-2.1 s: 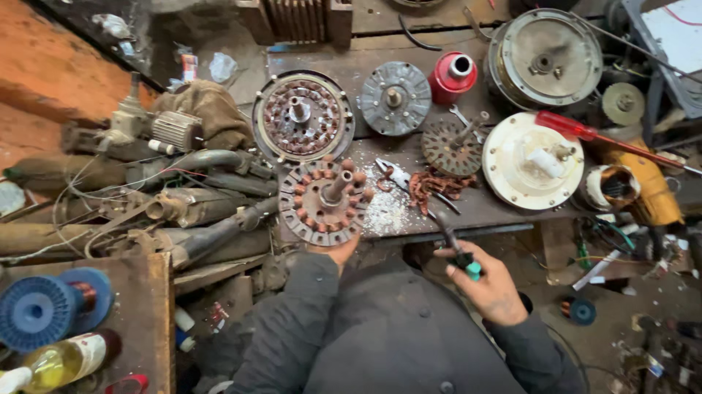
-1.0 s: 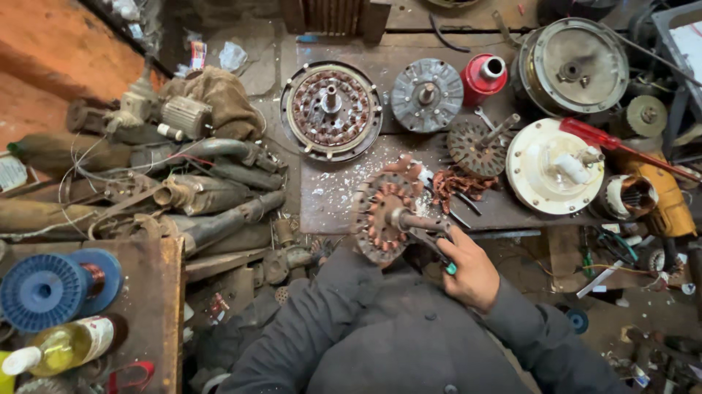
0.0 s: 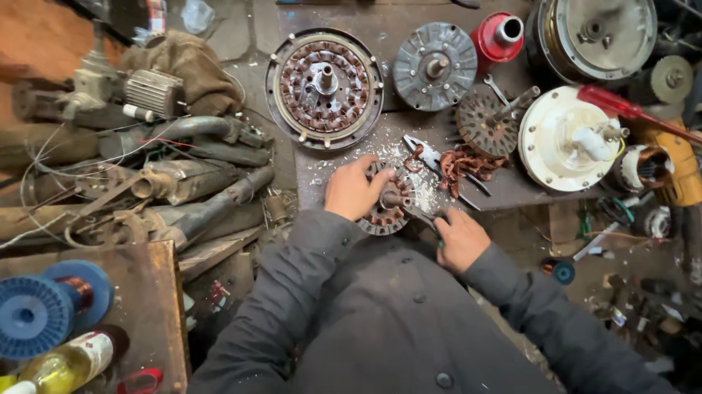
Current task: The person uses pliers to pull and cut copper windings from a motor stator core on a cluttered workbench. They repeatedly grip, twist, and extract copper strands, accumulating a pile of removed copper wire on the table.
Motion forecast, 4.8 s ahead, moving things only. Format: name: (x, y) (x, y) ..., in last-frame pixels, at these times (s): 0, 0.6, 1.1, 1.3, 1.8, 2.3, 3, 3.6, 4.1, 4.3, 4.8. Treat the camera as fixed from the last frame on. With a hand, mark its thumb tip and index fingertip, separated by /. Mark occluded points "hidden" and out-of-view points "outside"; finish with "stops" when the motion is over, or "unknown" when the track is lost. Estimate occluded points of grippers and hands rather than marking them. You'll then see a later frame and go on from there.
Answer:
green-handled cutting pliers: (430, 220) (429, 237) (430, 232) (437, 227) (427, 231) (434, 238) (444, 232) (435, 239) (430, 234) (430, 233) (426, 230)
left hand: (391, 174)/(376, 162) (401, 168)/(386, 161) (403, 171)/(385, 162) (405, 169)/(387, 160) (409, 174)/(389, 167) (410, 180)/(395, 166) (411, 174)/(397, 168) (421, 186)/(406, 169) (416, 186)/(400, 171) (418, 181)/(403, 165) (419, 182)/(405, 161)
right hand: (442, 244)/(438, 225) (426, 240)/(443, 232) (445, 248)/(451, 234) (450, 251)/(445, 229) (442, 255)/(438, 238) (446, 255)/(442, 240) (445, 253)/(450, 235) (443, 261)/(440, 241) (420, 237)/(446, 230) (427, 236)/(443, 225) (425, 245)/(440, 233)

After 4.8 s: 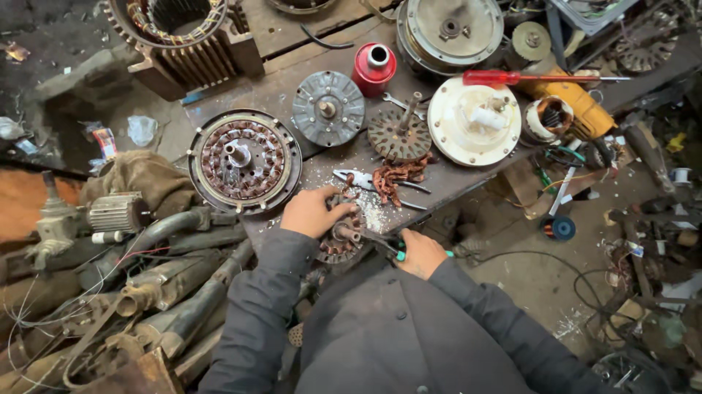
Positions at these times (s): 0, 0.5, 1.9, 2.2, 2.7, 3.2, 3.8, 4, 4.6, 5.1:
small stator with copper windings: (340, 231) (342, 227) (328, 223) (328, 223) (328, 223) (326, 221) (321, 227) stops
green-handled cutting pliers: (389, 245) (401, 241) (421, 215) (440, 214) (475, 223) (400, 206) (457, 230) (453, 233) (390, 235) (382, 243)
left hand: (354, 208)/(338, 194) (350, 201)/(329, 189) (390, 243)/(397, 244) (369, 246)/(362, 232) (274, 248)/(265, 240) (344, 234)/(314, 203) (332, 216)/(324, 196) (335, 214)/(323, 195) (338, 216)/(326, 189) (347, 229)/(340, 193)
right hand: (394, 260)/(404, 242) (422, 258)/(414, 230) (446, 213)/(418, 208) (490, 221)/(472, 219) (449, 231)/(441, 226) (416, 221)/(417, 223) (500, 222)/(484, 255) (483, 207)/(475, 247) (406, 261)/(394, 235) (396, 259)/(387, 241)

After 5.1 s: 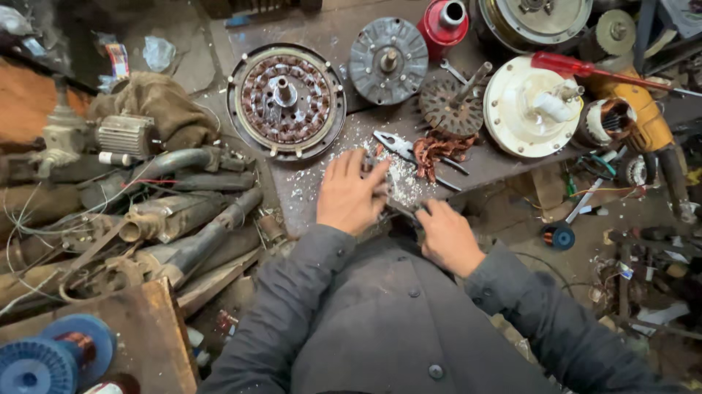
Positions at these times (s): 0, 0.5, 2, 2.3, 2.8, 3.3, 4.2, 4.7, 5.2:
green-handled cutting pliers: (411, 214) (408, 220) (405, 221) (410, 234) (417, 211) (414, 220) (408, 215) (414, 216) (408, 222)
left hand: (383, 193)/(385, 155) (381, 195)/(371, 159) (385, 216)/(386, 174) (376, 224)/(385, 161) (392, 219)/(379, 157) (401, 192)/(390, 157) (393, 220)/(369, 159) (382, 220)/(380, 173) (384, 220)/(378, 186)
right hand: (423, 233)/(417, 214) (408, 227)/(424, 218) (406, 233)/(397, 229) (430, 251)/(413, 235) (428, 227)/(429, 215) (409, 227)/(425, 216) (416, 229)/(429, 209) (431, 240)/(414, 214) (404, 228)/(421, 225)

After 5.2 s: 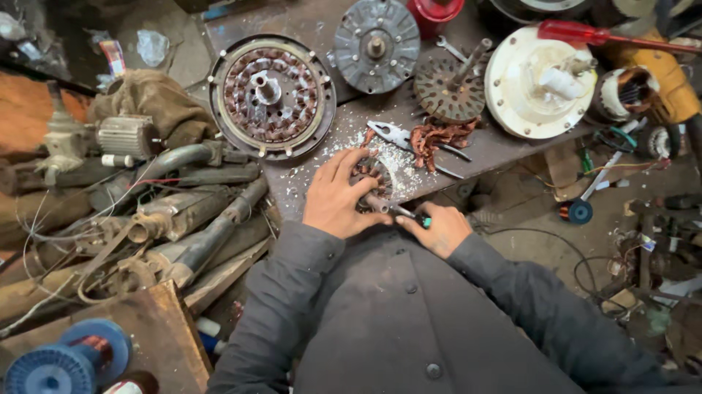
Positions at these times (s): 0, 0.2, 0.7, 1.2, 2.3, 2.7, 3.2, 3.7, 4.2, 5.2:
green-handled cutting pliers: (410, 214) (409, 216) (416, 215) (410, 207) (511, 229) (487, 216) (563, 170) (557, 159) (566, 194) (417, 206)
left hand: (382, 219)/(374, 184) (379, 205)/(369, 189) (379, 224)/(364, 164) (380, 219)/(373, 173) (450, 258)/(431, 208) (440, 231)/(453, 259) (466, 209)/(466, 179) (356, 215)/(323, 180) (379, 194)/(353, 156) (369, 191)/(358, 158)
right hand: (406, 222)/(424, 217) (399, 230)/(413, 223) (429, 227)/(433, 207) (419, 220)/(415, 220) (505, 300)/(508, 304) (525, 228)/(498, 230) (563, 198)/(546, 205) (552, 179)/(545, 180) (608, 213)/(579, 238) (428, 228)/(424, 214)

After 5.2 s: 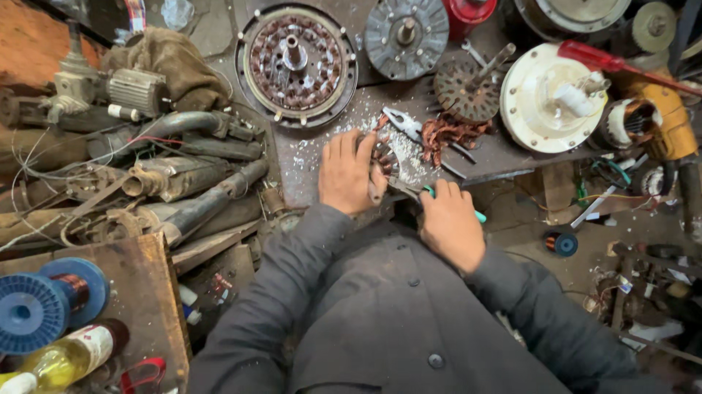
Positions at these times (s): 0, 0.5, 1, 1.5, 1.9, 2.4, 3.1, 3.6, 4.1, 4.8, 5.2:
green-handled cutting pliers: (419, 195) (411, 195) (412, 201) (419, 203) (407, 194) (410, 208) (425, 214) (409, 200) (413, 208) (419, 210) (410, 198)
left hand: (376, 169)/(372, 134) (381, 163)/(382, 130) (385, 163)/(383, 128) (381, 179)/(377, 125) (380, 194)/(374, 129) (386, 187)/(377, 130) (395, 202)/(375, 138) (399, 200)/(383, 139) (395, 186)/(387, 134) (393, 195)/(389, 139) (391, 194)/(392, 138)
right hand: (426, 218)/(425, 204) (422, 209)/(426, 198) (405, 206)/(420, 204) (425, 216)/(436, 202) (426, 216)/(423, 205) (403, 214)/(419, 215) (443, 234)/(432, 214) (424, 225)/(421, 210) (406, 213)/(427, 209) (427, 223)/(438, 206) (429, 218)/(423, 208)

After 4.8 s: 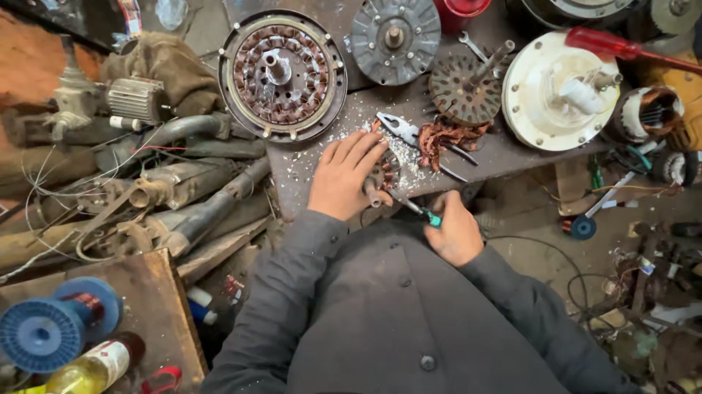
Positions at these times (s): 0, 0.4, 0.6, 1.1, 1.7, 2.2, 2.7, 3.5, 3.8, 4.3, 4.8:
green-handled cutting pliers: (419, 210) (409, 199) (417, 209) (411, 201) (434, 217) (458, 215) (435, 203) (422, 211) (413, 210) (416, 205) (415, 203)
left hand: (390, 202)/(382, 146) (388, 201)/(386, 145) (382, 198)/(387, 144) (385, 193)/(387, 141) (392, 212)/(375, 148) (387, 204)/(378, 147) (385, 201)/(378, 146) (396, 196)/(390, 151) (390, 181)/(380, 136) (380, 186)/(380, 138) (382, 190)/(385, 140)
right hand: (428, 224)/(439, 206) (429, 219)/(423, 209) (422, 215)/(429, 202) (404, 210)/(404, 212) (453, 240)/(435, 227) (450, 229)/(446, 220) (448, 230)/(439, 202) (411, 217)/(432, 218) (405, 207)/(410, 200) (438, 229)/(431, 210) (426, 221)/(426, 211)

